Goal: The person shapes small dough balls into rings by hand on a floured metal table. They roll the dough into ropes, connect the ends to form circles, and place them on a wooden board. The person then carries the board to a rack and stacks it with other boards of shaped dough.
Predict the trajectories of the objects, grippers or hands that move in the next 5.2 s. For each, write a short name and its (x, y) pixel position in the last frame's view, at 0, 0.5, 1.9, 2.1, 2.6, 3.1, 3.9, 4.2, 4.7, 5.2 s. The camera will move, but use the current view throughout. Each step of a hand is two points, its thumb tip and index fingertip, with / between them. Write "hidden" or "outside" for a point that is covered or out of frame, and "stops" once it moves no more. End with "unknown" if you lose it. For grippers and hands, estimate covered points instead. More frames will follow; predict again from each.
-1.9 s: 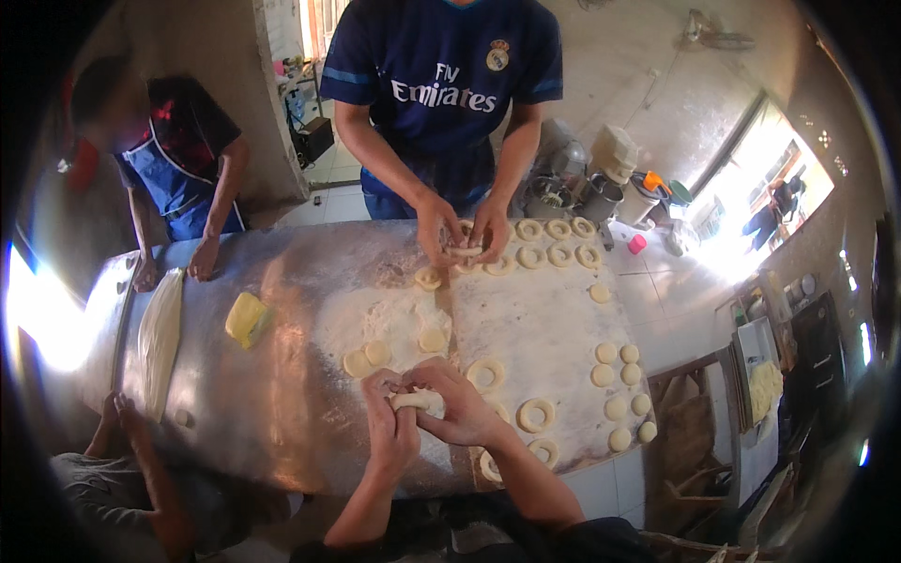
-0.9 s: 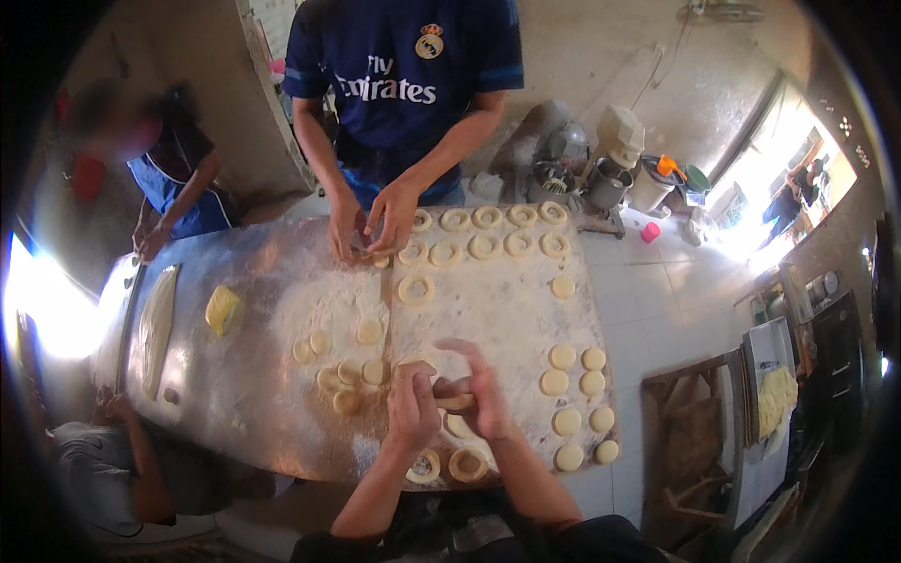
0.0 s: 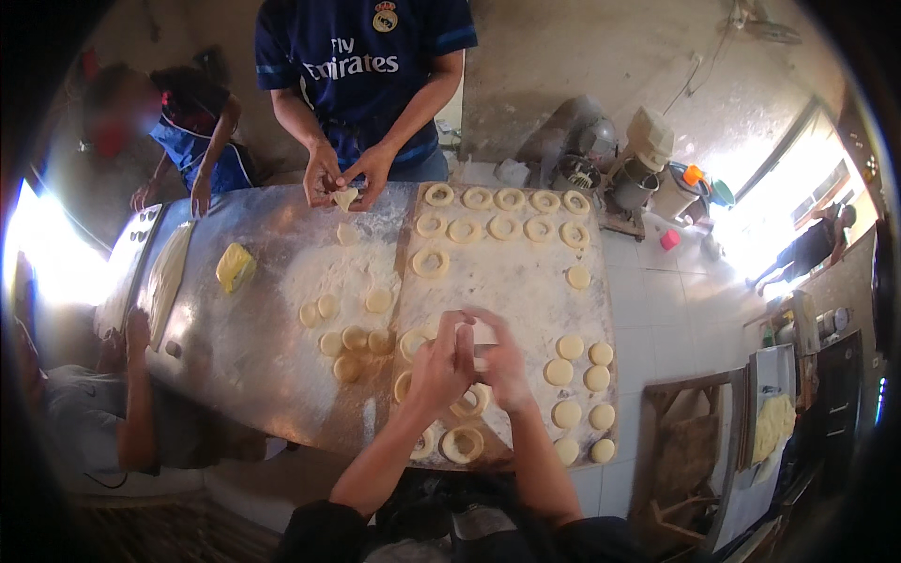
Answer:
pale dough piece: (570, 346) (570, 346) (520, 330) (384, 309) (334, 309) (297, 329) (378, 400) (463, 418) (530, 441) (540, 456)
small dough disc: (559, 372) (559, 372) (495, 352) (349, 293) (329, 284) stops
left hand: (464, 331)/(466, 324) (457, 312)/(434, 289) (496, 360)/(487, 343) (354, 296)/(350, 282) (333, 316)/(336, 306) (294, 336)/(289, 317) (356, 358)/(364, 357) (452, 382)/(457, 377) (525, 411)/(531, 400) (541, 425)/(541, 418)
right hand: (483, 344)/(482, 306) (486, 327)/(509, 294) (521, 333)/(535, 316) (391, 313)/(393, 299) (345, 316)/(351, 305) (304, 337)/(305, 310) (385, 385)/(388, 345) (476, 420)/(480, 376) (538, 448)/(551, 397) (553, 439)/(563, 405)

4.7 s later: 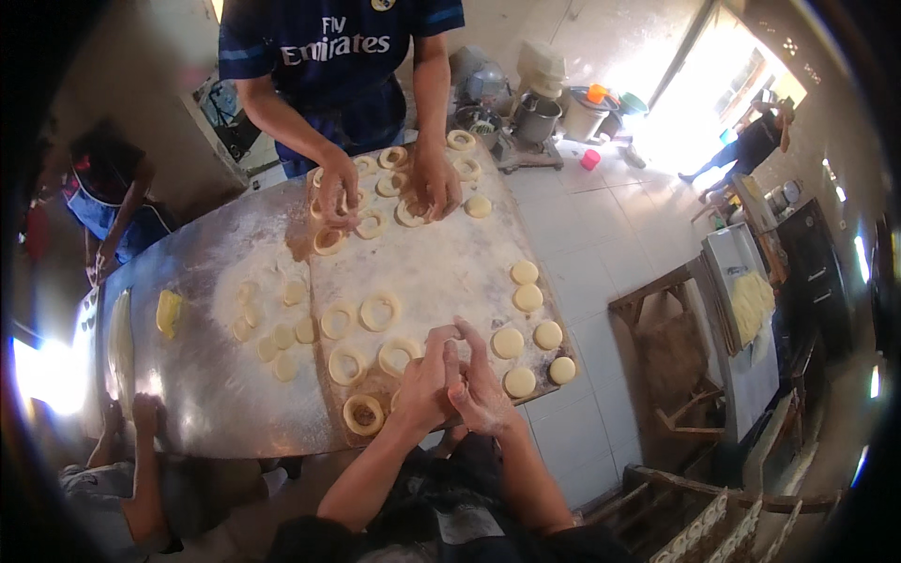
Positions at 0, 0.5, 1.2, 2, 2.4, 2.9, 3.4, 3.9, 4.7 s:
pale dough piece: (459, 373) (483, 389) (466, 388) hidden hidden (470, 389) stops
pale dough piece: (520, 381) (520, 381) (520, 381) (517, 390) (320, 296) (278, 272) (248, 302) (246, 351) (392, 344)
small dough disc: (507, 343) (507, 343) (507, 343) (515, 338) (272, 310) (245, 296) hidden hidden hidden
left hand: (450, 345)/(455, 333) (478, 357)/(478, 351) (454, 391)/(441, 337) (519, 348)/(511, 334) (281, 312)/(273, 301) (260, 294)/(259, 289) (240, 312)/(234, 297) (226, 348)/(215, 330) (367, 320)/(381, 307)
right hand: (473, 379)/(474, 324) (494, 367)/(495, 330) (481, 385)/(484, 345) (515, 389)/(524, 376) (325, 301)/(323, 285) (277, 274)/(281, 265) (247, 293)/(253, 263) (249, 314)/(248, 298) (365, 353)/(381, 297)

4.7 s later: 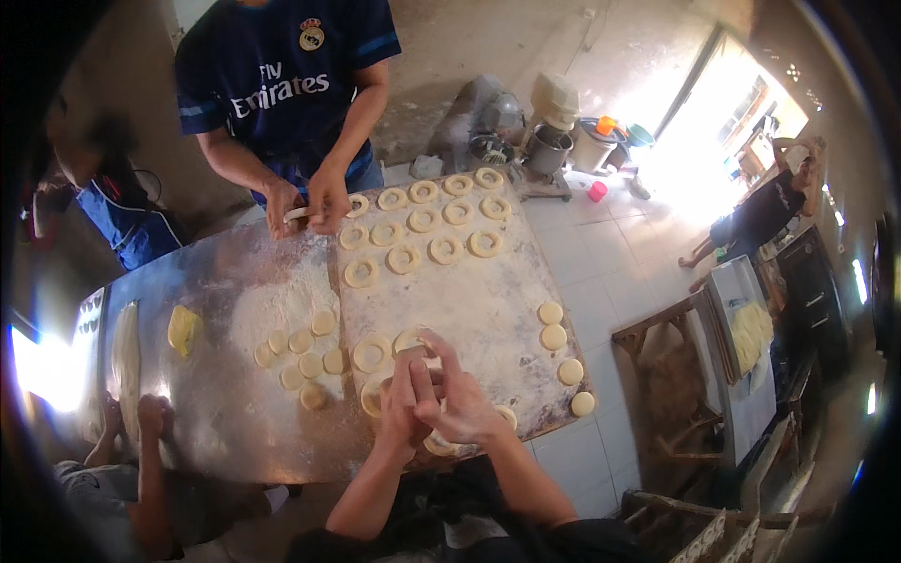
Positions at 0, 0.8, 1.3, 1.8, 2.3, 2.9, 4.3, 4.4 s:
pale dough piece: (434, 383) (498, 367) (480, 382) stops
pale dough piece: (581, 404) (581, 404) (581, 404) (581, 404) (585, 404) (584, 384) hidden hidden
small dough disc: (570, 372) (570, 372) (570, 372) (570, 372) (570, 372) (540, 361) hidden hidden
left hand: (414, 362)/(426, 348) (492, 348)/(469, 315) (523, 503)/(533, 483) outside (530, 458)/(520, 450) (544, 369)/(539, 349) (274, 261)/(275, 267) (274, 274)/(275, 281)
right hand: (415, 394)/(427, 339) (502, 334)/(496, 320) (485, 379)/(503, 330) (501, 373)/(521, 326) (589, 404)/(600, 387) (579, 394)/(583, 371) (320, 353)/(316, 345) (319, 358)/(315, 348)

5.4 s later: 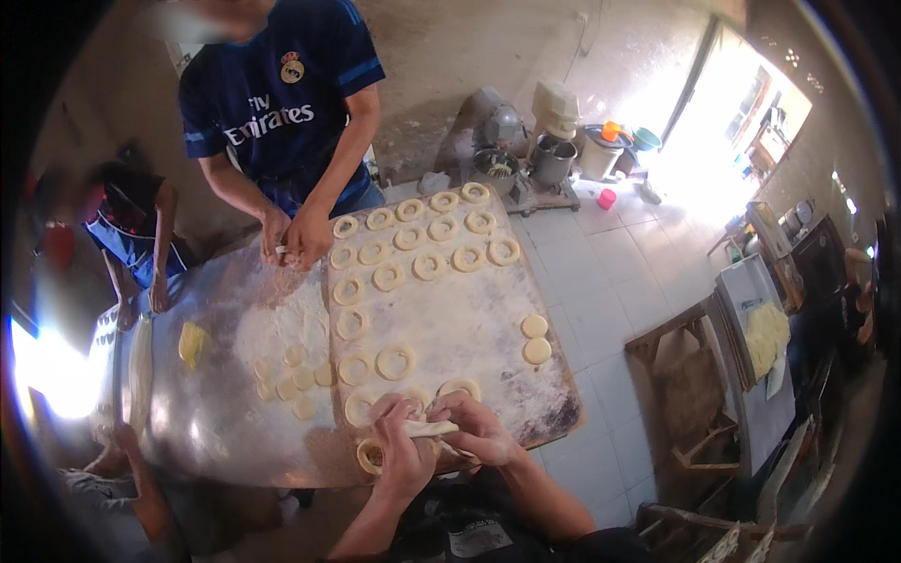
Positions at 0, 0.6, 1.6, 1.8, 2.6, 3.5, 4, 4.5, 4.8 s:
pale dough piece: (431, 428) (485, 444) (544, 435) (535, 417) (526, 423) stops
pale dough piece: (536, 350) (536, 350) (536, 350) (536, 350) (541, 341) (291, 329) (253, 359) (232, 379) (242, 406)
small dough disc: (534, 327) (534, 327) (534, 327) (534, 327) (536, 321) (252, 351) hidden hidden hidden
left hand: (421, 424)/(413, 410) (483, 432)/(474, 414) (523, 399)/(517, 385) (534, 397)/(526, 382) (532, 336)/(523, 318) (263, 356)/(257, 342) (243, 367)/(245, 359) (230, 383)/(219, 365) (215, 398)/(218, 390)
right hand: (442, 436)/(432, 403) (513, 419)/(497, 388) (539, 414)/(543, 376) (545, 398)/(543, 372) (541, 355)/(553, 342) (292, 326)/(294, 319) (255, 369)/(262, 358) (236, 391)/(233, 354) (250, 378)/(253, 356)

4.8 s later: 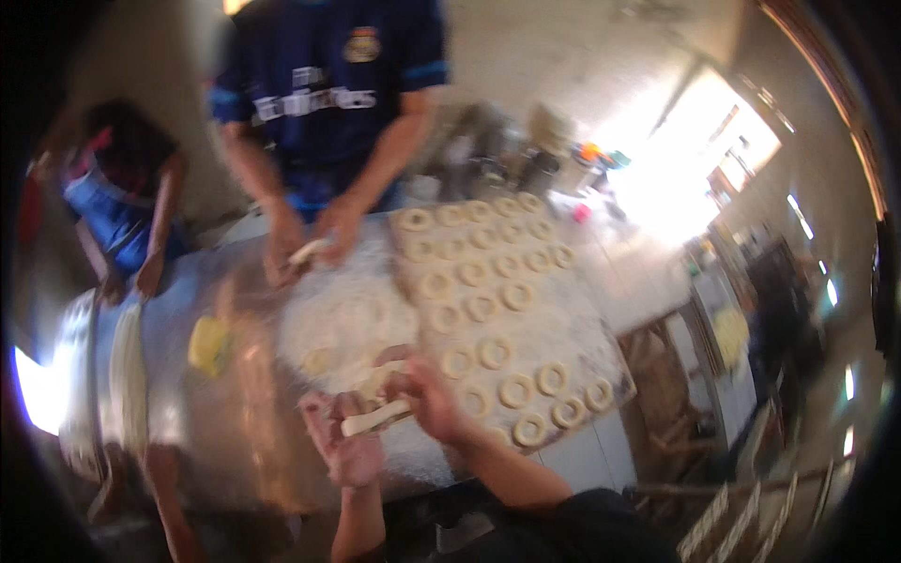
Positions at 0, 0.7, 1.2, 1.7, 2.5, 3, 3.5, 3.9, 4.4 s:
pale dough piece: (374, 417) (606, 379) (644, 368) (644, 367) (613, 374) (621, 381) stops
pale dough piece: hidden hidden hidden hidden hidden (433, 403) (367, 394) (338, 407) (350, 427)
left hand: (336, 414)/(338, 403) (586, 351)/(579, 356) (639, 348)/(629, 351) (646, 359)/(638, 353) (609, 379)/(606, 346) (424, 412)/(408, 401) (371, 400)/(375, 394) (361, 414)/(347, 400) (336, 428)/(323, 413)
right hand: (391, 381)/(373, 356) (614, 367)/(598, 337) (668, 361)/(646, 339) (651, 361)/(641, 346) (614, 380)/(621, 361) (442, 380)/(438, 372) (385, 394)/(383, 370) (357, 388)/(359, 354) (368, 390)/(353, 375)

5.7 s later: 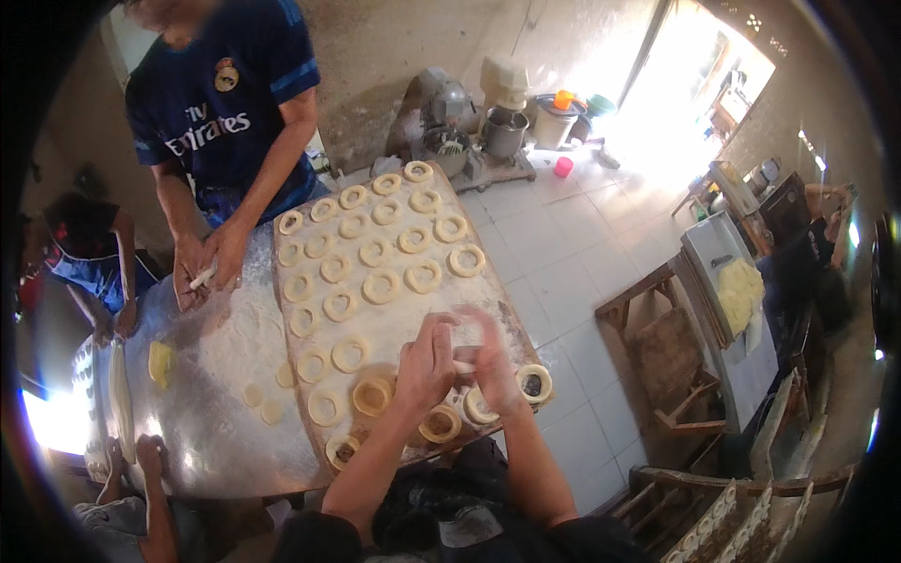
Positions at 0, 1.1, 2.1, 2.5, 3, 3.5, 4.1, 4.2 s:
pale dough piece: (465, 360) (422, 378) (460, 355) stops
pale dough piece: hidden hidden (250, 411) (213, 414) (277, 374) (478, 356) (536, 321) (522, 340)
left hand: (446, 328)/(451, 322) (400, 379)/(376, 338) (251, 423)/(248, 410) (217, 410)/(201, 392) (277, 369)/(287, 357) (458, 317)/(465, 315) (532, 306)/(522, 297) (521, 303)/(504, 287)
right hand: (482, 342)/(472, 310) (403, 360)/(404, 334) (255, 403)/(251, 375) (216, 408)/(211, 384) (288, 372)/(292, 329) (487, 336)/(487, 298) (550, 297)/(543, 281) (542, 295)/(559, 283)

